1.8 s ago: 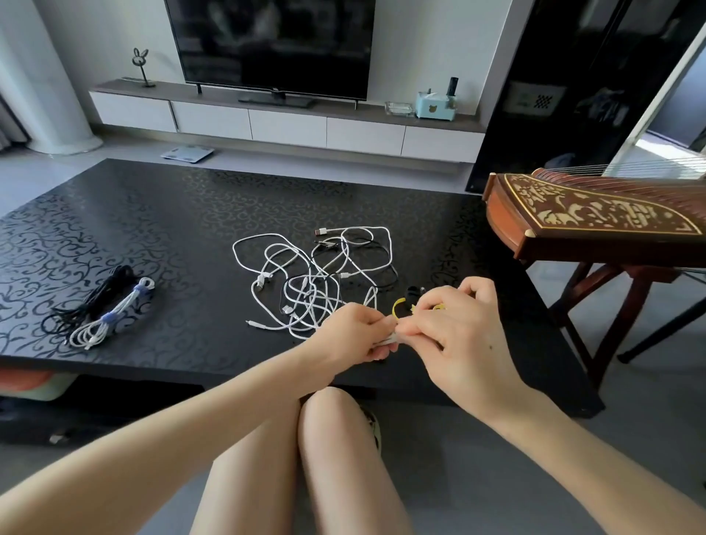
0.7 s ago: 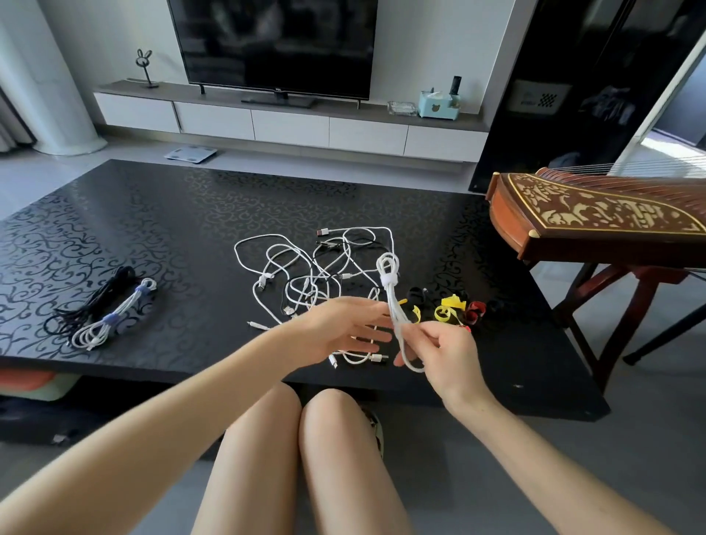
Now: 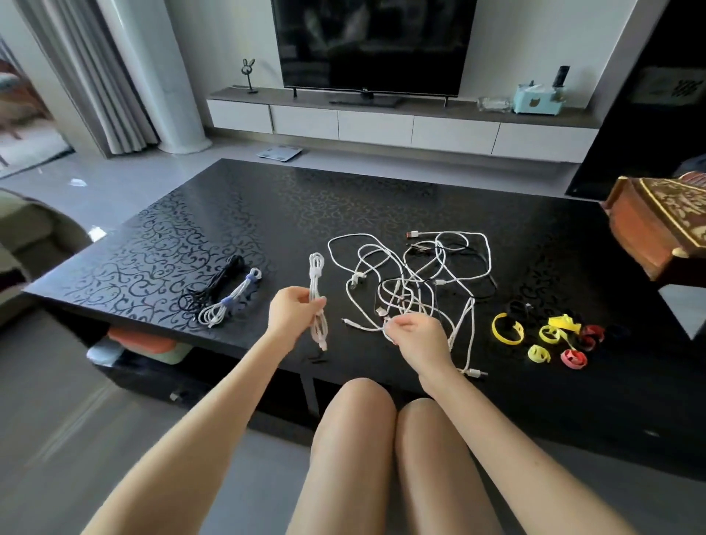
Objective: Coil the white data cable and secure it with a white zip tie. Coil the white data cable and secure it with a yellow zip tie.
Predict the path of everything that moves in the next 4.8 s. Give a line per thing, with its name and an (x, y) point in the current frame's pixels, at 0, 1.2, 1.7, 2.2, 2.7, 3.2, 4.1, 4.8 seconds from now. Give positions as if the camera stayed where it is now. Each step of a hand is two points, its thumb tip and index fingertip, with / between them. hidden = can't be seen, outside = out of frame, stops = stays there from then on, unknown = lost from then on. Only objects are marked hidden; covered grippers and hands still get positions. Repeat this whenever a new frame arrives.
white cable bundle with white ties: (318, 301) (259, 286) stops
white data cable: (399, 309) (412, 317) (457, 182) (447, 91) outside (434, 148) (482, 254) (389, 207)
left hand: (322, 300)/(320, 309) (405, 274)/(400, 288) (447, 75)/(465, 97) outside (290, 47)/(316, 65) (325, 10)/(349, 31) (428, 93)/(452, 130) outside
right hand: (387, 325)/(384, 330) (437, 356)/(435, 340) (434, 215)/(463, 189) (476, 51)/(463, 65) outside (432, 141)/(401, 120) (403, 138)/(412, 165) (404, 259)/(396, 278)

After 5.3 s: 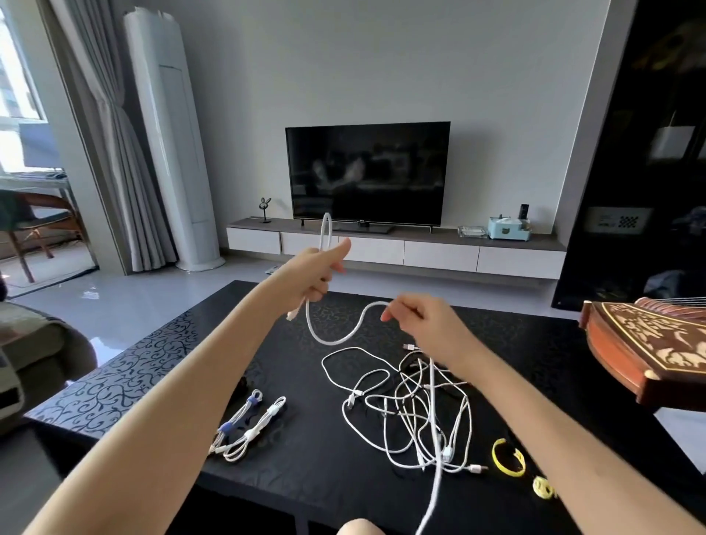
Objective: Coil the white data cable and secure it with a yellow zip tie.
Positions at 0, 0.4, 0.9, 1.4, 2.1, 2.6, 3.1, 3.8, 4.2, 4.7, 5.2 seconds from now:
white data cable: (370, 307) (385, 314) (406, 332) (414, 342) (390, 319) (368, 356) (413, 393) (402, 450) (422, 468) (484, 503) (456, 440)
left hand: (351, 241)/(345, 273) (406, 287)/(428, 347) (420, 318)/(431, 350) (424, 308)/(438, 331) (395, 262)/(407, 268) (418, 298)/(391, 333) (462, 391)/(446, 407) (460, 467)/(434, 471) (469, 465)/(444, 431) (510, 517)/(487, 505) (455, 411)/(462, 431)
right hand: (390, 300)/(381, 321) (404, 269)/(410, 293) (413, 275)/(431, 294) (426, 275)/(420, 284) (416, 375)/(402, 375) (427, 423)/(430, 428) (424, 355)/(447, 337) (454, 436)/(452, 416) (485, 452)/(469, 447) (501, 503)/outside (511, 458)/(509, 458)

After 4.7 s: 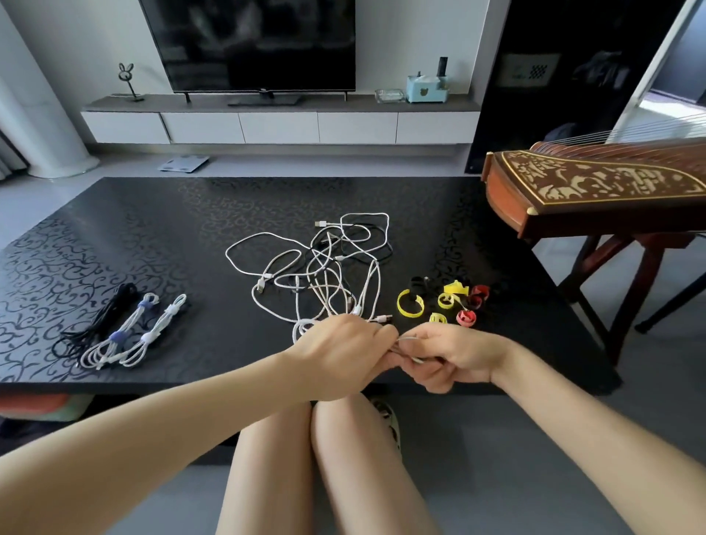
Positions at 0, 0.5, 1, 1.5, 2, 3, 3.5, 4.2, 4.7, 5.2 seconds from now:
white data cable: (375, 344) (358, 298) (352, 290) (385, 289) (420, 288) (431, 289) (412, 278) (418, 332) (413, 347) (409, 345)
bright yellow cable tie: (409, 306) (404, 300) (412, 262) (427, 267) (439, 287) (438, 267) (414, 273) (416, 313) (413, 324) (410, 325)
left hand: (397, 349)/(379, 345) (357, 273)/(363, 289) (342, 266)/(365, 292) (403, 258)/(403, 278) (435, 272)/(438, 277) (426, 267)/(437, 299) (407, 260)/(400, 277) (411, 312)/(394, 326) (408, 321)/(395, 338) (410, 317)/(398, 340)
right hand: (388, 341)/(395, 380) (411, 303)/(410, 304) (419, 272)/(415, 275) (432, 280)/(425, 271) (445, 295)/(439, 295) (445, 275)/(439, 282) (424, 297)/(427, 299) (434, 292)/(423, 290) (425, 292)/(422, 300) (420, 297)/(417, 300)

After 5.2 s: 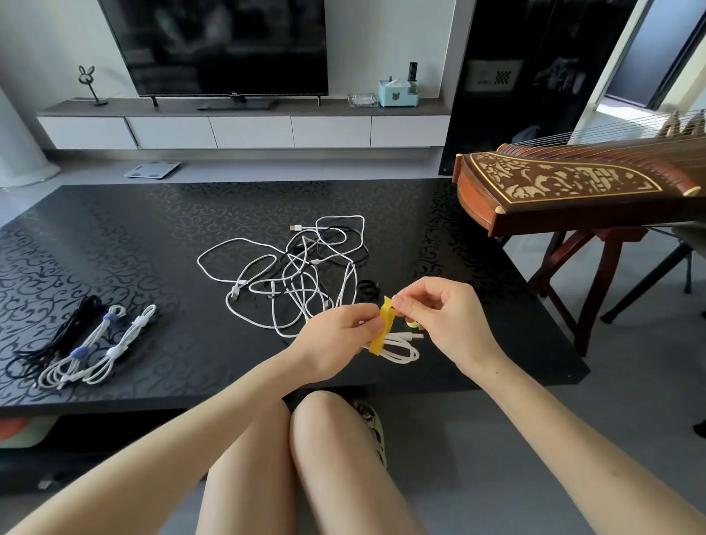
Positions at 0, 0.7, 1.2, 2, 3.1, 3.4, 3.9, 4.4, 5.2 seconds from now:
white data cable: (383, 345) (381, 349) (380, 360) (379, 370) (411, 361) (416, 345) (429, 364) (418, 344) (396, 339)
bright yellow cable tie: (383, 325) (376, 334) (382, 338) (401, 345) (420, 338) (433, 342) (443, 354) (412, 329) (402, 315)
left hand: (383, 317)/(371, 341) (377, 320)/(364, 347) (374, 328)/(363, 353) (396, 346)/(383, 331) (424, 347)/(418, 321) (425, 303)/(422, 334) (437, 333)/(429, 344) (404, 317)/(406, 331) (393, 319)/(395, 334)
right hand: (392, 297)/(388, 300) (386, 308)/(386, 315) (390, 320)/(383, 334) (404, 336)/(419, 342) (419, 314)/(436, 317) (413, 317)/(421, 331) (417, 328)/(431, 338) (405, 278)/(394, 319) (401, 273)/(393, 302)

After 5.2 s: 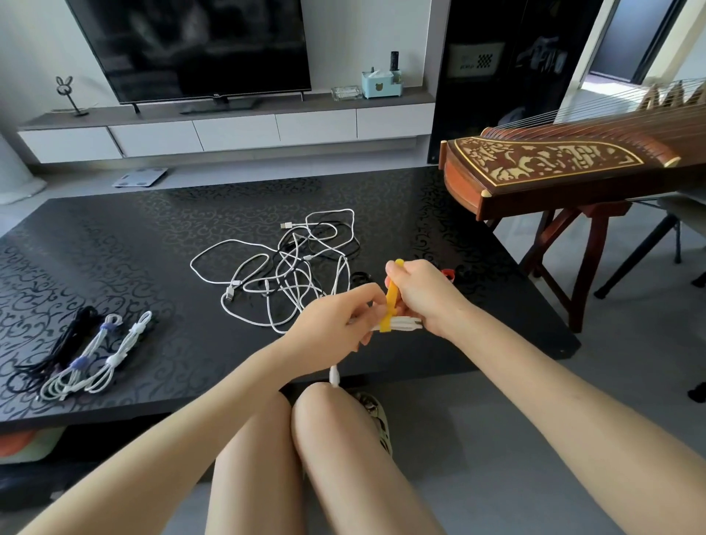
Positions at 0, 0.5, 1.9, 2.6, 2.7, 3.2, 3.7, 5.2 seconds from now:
white data cable: (386, 324) (385, 317) (352, 322) (351, 327) (352, 331) (332, 331) (350, 303) (358, 299)
bright yellow cable tie: (390, 301) (389, 313) (371, 342) (370, 309) (376, 309) (356, 287) (360, 294) (364, 331)
left hand: (382, 305)/(384, 319) (383, 294)/(383, 308) (366, 312)/(372, 311) (366, 311)/(374, 325) (374, 311)/(375, 309) (341, 288)/(327, 280) (353, 290)/(342, 299) (358, 266)/(386, 304)
right hand: (389, 260)/(382, 289) (380, 262)/(388, 285) (364, 367)/(389, 384) (425, 289)/(417, 322) (423, 288)/(406, 277) (371, 301)/(359, 316) (367, 299)/(354, 321) (369, 331)/(365, 308)

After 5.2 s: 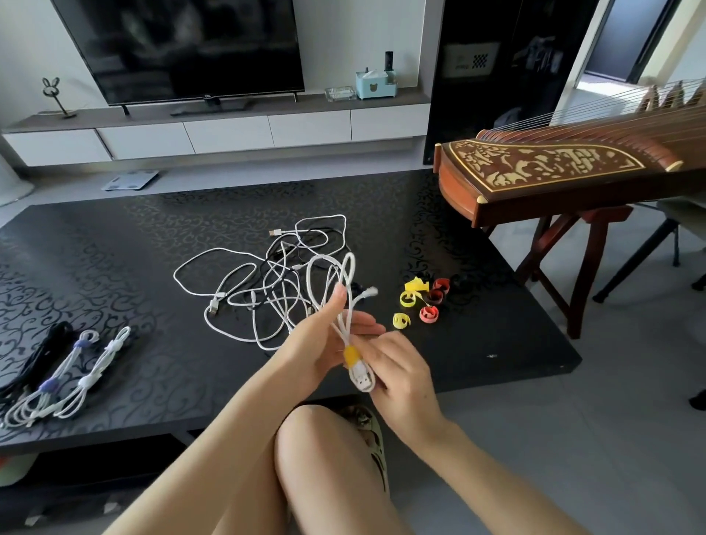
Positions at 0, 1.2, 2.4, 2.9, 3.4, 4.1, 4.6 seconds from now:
white data cable: (345, 320) (316, 315) (295, 334) (322, 336) (313, 317) (367, 360) (372, 371)
bright yellow cable tie: (352, 355) (305, 363) (278, 387) hidden hidden hidden hidden
pale yellow cable tie: (402, 321) (335, 323) (334, 298) (314, 314) (320, 329) (358, 344) (358, 357)
left hand: (344, 286)/(375, 326) (337, 321)/(339, 323) (271, 294)/(326, 327) (313, 317)/(321, 342) (287, 290)/(299, 310) (360, 343)/(347, 354) (362, 341)/(350, 360)
right hand: (358, 354)/(353, 330) (337, 320)/(329, 315) (341, 296)/(316, 286) (318, 317)/(305, 303) (349, 347)/(350, 305) (365, 307)/(355, 290) (367, 321)/(369, 329)

